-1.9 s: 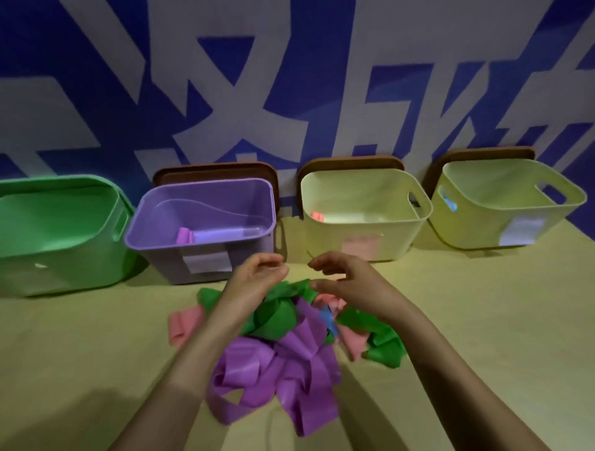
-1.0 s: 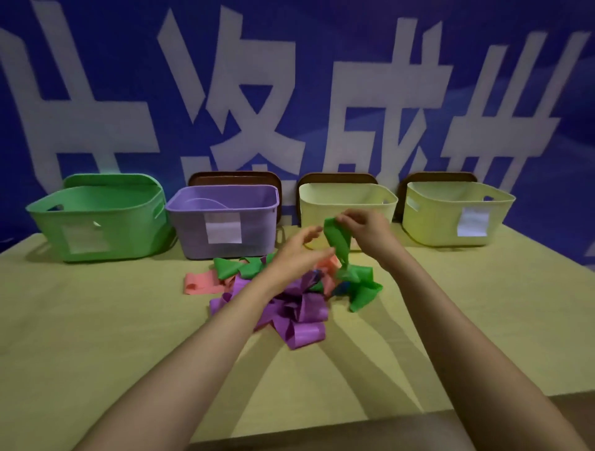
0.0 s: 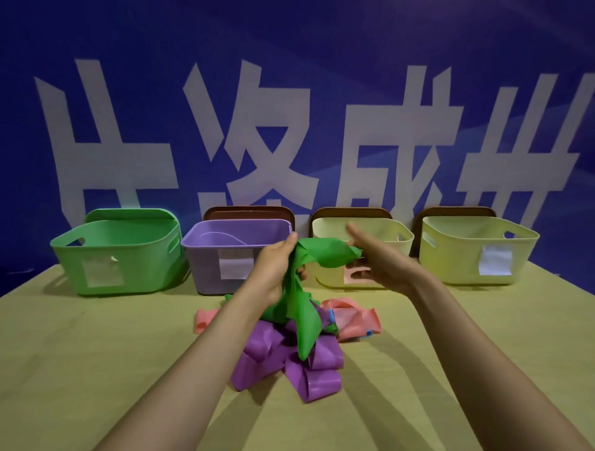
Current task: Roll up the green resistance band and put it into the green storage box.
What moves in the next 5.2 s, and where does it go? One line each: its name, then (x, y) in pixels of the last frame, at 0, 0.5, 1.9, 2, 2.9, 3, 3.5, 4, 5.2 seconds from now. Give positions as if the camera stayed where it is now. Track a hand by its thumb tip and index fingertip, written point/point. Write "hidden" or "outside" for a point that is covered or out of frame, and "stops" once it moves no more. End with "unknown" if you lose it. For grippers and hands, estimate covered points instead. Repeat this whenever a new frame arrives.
green resistance band: (305, 274) (306, 261) (312, 263) (313, 273) (338, 257) (339, 253) (347, 245) (339, 233) (320, 357)
left hand: (299, 233)/(310, 248) (301, 260)/(306, 259) (261, 241)/(264, 237) (267, 252)/(266, 249) (324, 214)/(326, 196) (325, 204)/(324, 189) (346, 232)/(352, 225) (349, 259)/(344, 244) (313, 293)/(317, 288)
right hand: (338, 231)/(335, 256) (344, 207)/(337, 224) (365, 249)/(361, 250) (363, 246)/(354, 254) (335, 214)/(330, 201) (334, 205)/(331, 201) (341, 156)/(340, 154) (348, 156)/(346, 156) (322, 286)/(322, 280)

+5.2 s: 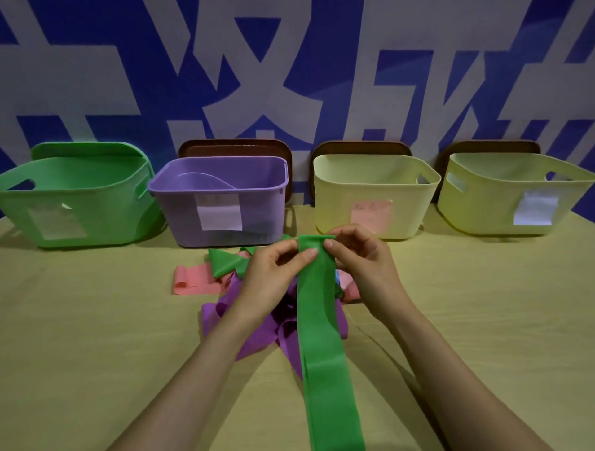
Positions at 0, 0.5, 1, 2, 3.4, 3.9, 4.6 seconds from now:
green resistance band: (323, 349) (324, 351) (323, 350) (322, 355) (329, 353) (336, 352) (330, 353)
left hand: (313, 252)/(319, 246) (311, 258)/(318, 260) (313, 250)/(318, 254) (310, 257)/(319, 257) (314, 260)/(323, 261) (323, 273)/(325, 265) (312, 264)/(317, 257)
right hand: (325, 244)/(326, 237) (327, 254)/(316, 250) (328, 250)/(316, 247) (322, 261)/(318, 252) (324, 268)/(321, 252) (328, 259)/(322, 258) (326, 261)/(319, 257)

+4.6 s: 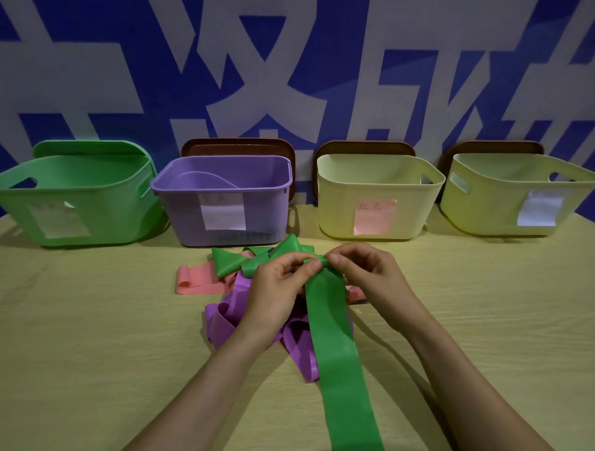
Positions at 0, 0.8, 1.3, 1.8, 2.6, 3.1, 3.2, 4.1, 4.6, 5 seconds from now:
green resistance band: (337, 353) (340, 352) (340, 353) (340, 347) (338, 347) (335, 339) (333, 337) (336, 318) (331, 316) (330, 315)
left hand: (318, 264)/(323, 257) (322, 261)/(325, 260) (322, 268)/(320, 257) (332, 278)/(330, 269) (321, 264)/(329, 261) (332, 276)/(331, 264) (332, 275)/(331, 262) (330, 276)/(329, 267) (321, 260)/(327, 260) (320, 265)/(321, 256)
right hand: (332, 261)/(325, 257) (331, 272)/(329, 259) (331, 263)/(326, 262) (340, 258)/(332, 251) (333, 260)/(325, 258) (334, 264)/(330, 253) (334, 269)/(329, 255) (342, 254)/(335, 251) (335, 272)/(333, 256) (333, 261)/(326, 262)

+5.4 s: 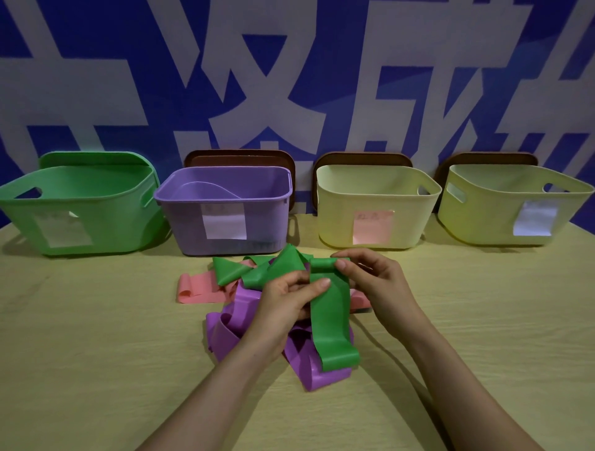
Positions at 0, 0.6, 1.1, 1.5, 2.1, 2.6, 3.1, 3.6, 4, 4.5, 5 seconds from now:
green resistance band: (331, 312) (326, 307) (329, 307) (329, 296) (324, 293) (326, 286) (323, 282) (325, 267) stops
left hand: (329, 283)/(327, 274) (321, 271)/(325, 266) (325, 276)/(322, 264) (328, 282)/(325, 269) (321, 278)/(317, 265) (324, 280)/(322, 268) (321, 274)/(318, 262) (324, 273)/(312, 251) (330, 277)/(321, 260) (318, 269)/(316, 253) (310, 273)/(315, 266)
right hand: (340, 265)/(332, 258) (331, 281)/(326, 257) (334, 268)/(329, 265) (334, 276)/(333, 262) (329, 274)/(323, 270) (333, 272)/(329, 261) (330, 272)/(326, 257) (333, 272)/(326, 260) (329, 281)/(334, 263) (326, 281)/(332, 262) (328, 273)/(333, 255)

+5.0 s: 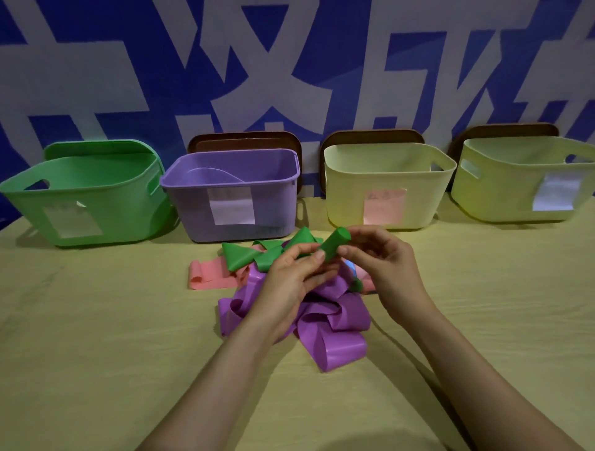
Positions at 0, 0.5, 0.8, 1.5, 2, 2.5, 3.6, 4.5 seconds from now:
green resistance band: (334, 244) (230, 87) (47, 46) (71, 193) (81, 208) (58, 182) hidden hidden
green resistance band: (284, 248) (284, 248) hidden hidden hidden hidden (293, 238) (295, 165)
bunch of purple resistance bands: (299, 314) (299, 314) (299, 314) (299, 314) (299, 314) (299, 314) (299, 314) (293, 302)
left hand: (322, 253)/(326, 246) (231, 130)/(234, 117) (64, 84)/(72, 88) (66, 167)/(78, 183) (73, 178)/(82, 200) (65, 139)/(71, 165) (296, 237)/(297, 221) (252, 144)/(266, 153)
right hand: (340, 253)/(345, 235) (242, 115)/(235, 89) (74, 73)/(66, 55) (80, 206)/(89, 201) (98, 214)/(96, 209) (95, 162)/(95, 161) (298, 250)/(296, 230) (336, 143)/(344, 139)

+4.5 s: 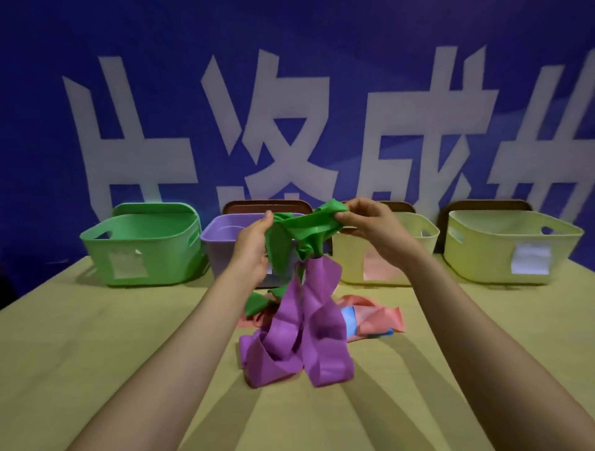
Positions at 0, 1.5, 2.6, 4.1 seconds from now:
green resistance band: (305, 231) (320, 251) (328, 265) (316, 233)
bunch of purple resistance bands: (299, 333) (300, 346) stops
left hand: (276, 213)/(285, 220) (300, 243)/(293, 244) (313, 235)/(318, 229) (297, 167)/(303, 170)
right hand: (335, 215)/(341, 213) (339, 229)/(332, 234) (329, 227)/(323, 240) (338, 230)/(339, 247)

